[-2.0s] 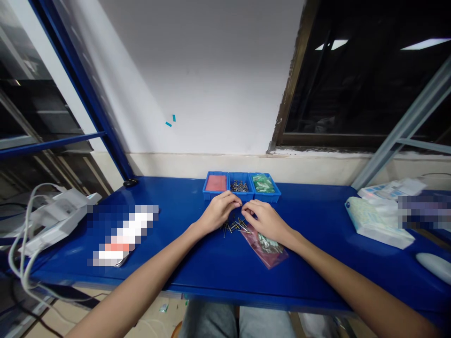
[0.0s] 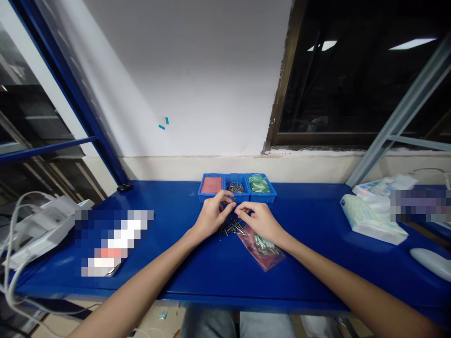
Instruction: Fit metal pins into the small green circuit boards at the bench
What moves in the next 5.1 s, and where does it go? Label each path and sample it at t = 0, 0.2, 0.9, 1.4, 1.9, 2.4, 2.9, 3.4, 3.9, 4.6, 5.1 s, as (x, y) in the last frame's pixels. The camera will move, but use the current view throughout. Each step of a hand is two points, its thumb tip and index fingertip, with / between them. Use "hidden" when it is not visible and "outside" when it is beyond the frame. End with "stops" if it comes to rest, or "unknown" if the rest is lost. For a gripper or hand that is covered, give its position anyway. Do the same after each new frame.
small bunch of metal pins: hidden hidden hidden hidden hidden hidden (229, 213) (237, 208) (237, 209) (236, 210) (239, 207)
left hand: (235, 204)/(235, 197) (236, 205)/(238, 205) (235, 209)/(238, 208) (238, 206)/(238, 203) (225, 200)/(230, 197) (227, 212)/(233, 215) (229, 208)/(230, 212) (233, 211)/(237, 209) stops
right hand: (237, 210)/(235, 215) (241, 207)/(238, 205) (240, 211)/(240, 217) (241, 208)/(239, 212) (242, 188)/(241, 188) (241, 213)/(241, 218) (239, 214)/(238, 219) (241, 211)/(239, 214) (241, 210)/(240, 216) (240, 214)/(240, 221) (243, 205)/(241, 212)

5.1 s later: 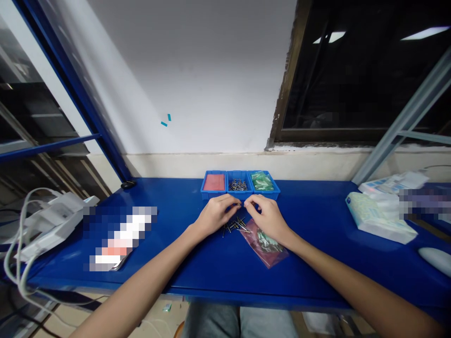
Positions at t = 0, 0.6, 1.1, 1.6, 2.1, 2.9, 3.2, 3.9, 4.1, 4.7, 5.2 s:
small bunch of metal pins: (242, 204) (243, 204) (242, 200) (243, 205) (242, 205) (246, 189) hidden hidden hidden hidden hidden
small bunch of metal pins: hidden hidden hidden hidden hidden hidden hidden (224, 218) (224, 216) (226, 213) (227, 201)
left hand: (240, 207)/(243, 206) (239, 206)/(244, 204) (239, 203)/(243, 201) (241, 205)/(245, 204) (240, 208)/(244, 203) (229, 192)/(232, 188) (231, 203)/(236, 202) (226, 225)/(231, 220) (228, 222)/(230, 216) (226, 221)/(232, 220) (227, 208)/(231, 204)
right hand: (247, 202)/(245, 209) (245, 206)/(243, 210) (246, 202)/(244, 205) (242, 209)/(240, 212) (246, 207)/(244, 212) (248, 189)/(244, 193) (243, 188)/(239, 184) (236, 219)/(235, 222) (236, 220)/(236, 224) (236, 219)/(236, 222) (234, 218)/(234, 220)

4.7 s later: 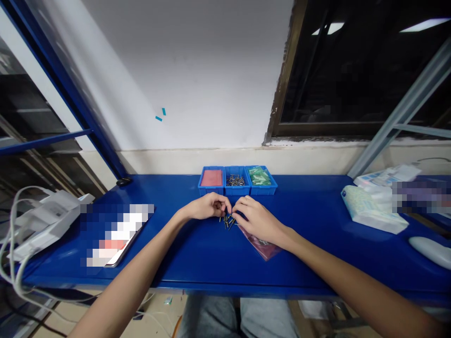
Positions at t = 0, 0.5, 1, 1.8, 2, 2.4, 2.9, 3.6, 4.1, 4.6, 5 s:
small bunch of metal pins: (223, 208) (225, 196) (232, 201) (238, 199) (237, 198) (237, 199) (241, 200) (237, 199) (236, 200) (239, 200) (240, 198)
left hand: (224, 216)/(229, 215) (224, 203)/(229, 200) (233, 199)/(232, 199) (236, 203)/(240, 202) (234, 200)/(241, 194) (238, 198)/(238, 194) (238, 202)/(243, 198) (237, 198)/(237, 189) (237, 201)/(240, 199) (239, 199)/(241, 198) (237, 201)/(242, 195)
right hand: (234, 214)/(233, 217) (232, 213)/(232, 215) (237, 208)/(235, 211) (242, 201)/(240, 205) (241, 199)/(239, 203) (238, 202)/(236, 205) (243, 200)/(242, 205) (238, 203)/(234, 203) (238, 199)/(240, 207) stops

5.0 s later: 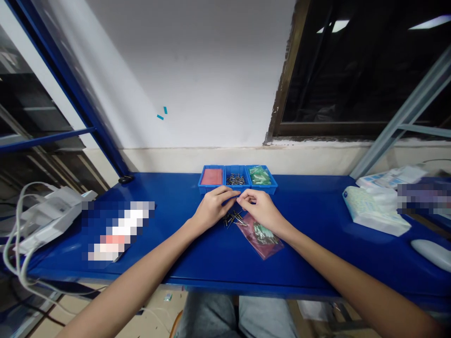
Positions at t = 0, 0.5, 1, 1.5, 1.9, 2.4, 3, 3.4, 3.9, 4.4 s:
small bunch of metal pins: hidden hidden hidden hidden hidden hidden (223, 209) (220, 209) (234, 201) (234, 200)
left hand: (236, 199)/(241, 194) (235, 195)/(238, 192) (234, 194)/(240, 189) (236, 195)/(236, 192) (227, 196)/(231, 194) (223, 205)/(229, 203) (222, 212)/(225, 208) (219, 208)/(218, 208) (235, 204)/(233, 201) (233, 199)/(233, 199)
right hand: (238, 199)/(239, 204) (239, 196)/(237, 200) (245, 190)/(241, 191) (240, 195)/(237, 195) (239, 168)/(237, 169) (237, 202)/(234, 208) (237, 206)/(233, 207) (236, 204)/(233, 208) stops

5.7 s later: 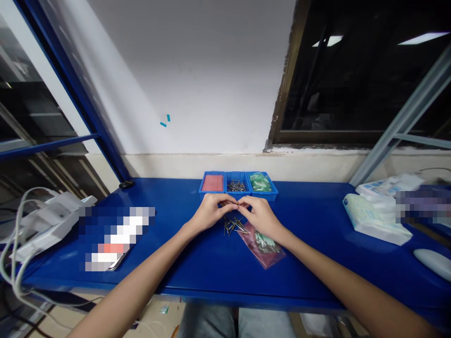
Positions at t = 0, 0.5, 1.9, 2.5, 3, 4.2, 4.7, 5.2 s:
small bunch of metal pins: hidden hidden hidden hidden hidden (226, 212) (234, 207) (238, 205)
left hand: (237, 206)/(238, 206) (234, 206)/(236, 206) (236, 204)/(236, 204) (226, 196)/(229, 192) (227, 208)/(231, 208) (226, 211)/(229, 215) (232, 207)/(234, 210) (233, 207)/(238, 206)
right hand: (237, 206)/(234, 209) (237, 207)/(235, 212) (238, 205)/(236, 206) (241, 178)/(239, 178) (239, 211)/(238, 215) (238, 212)/(238, 215) (238, 210)/(237, 213) (241, 208)/(240, 212)

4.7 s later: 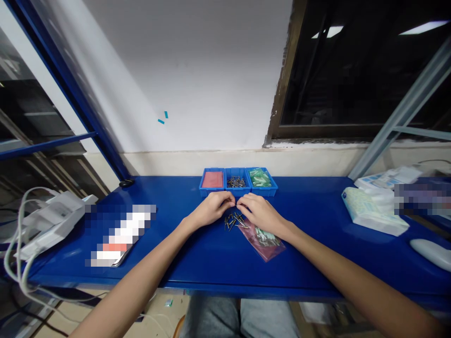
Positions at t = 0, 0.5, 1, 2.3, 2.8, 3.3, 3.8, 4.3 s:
left hand: (233, 203)/(235, 206) (234, 202)/(238, 201) stops
right hand: (239, 205)/(238, 209) (241, 203)/(241, 207) (237, 204)/(237, 207) (237, 202)/(235, 204) (239, 200)/(239, 207) (240, 196)/(239, 201) (240, 199)/(240, 202) (240, 197)/(238, 198)

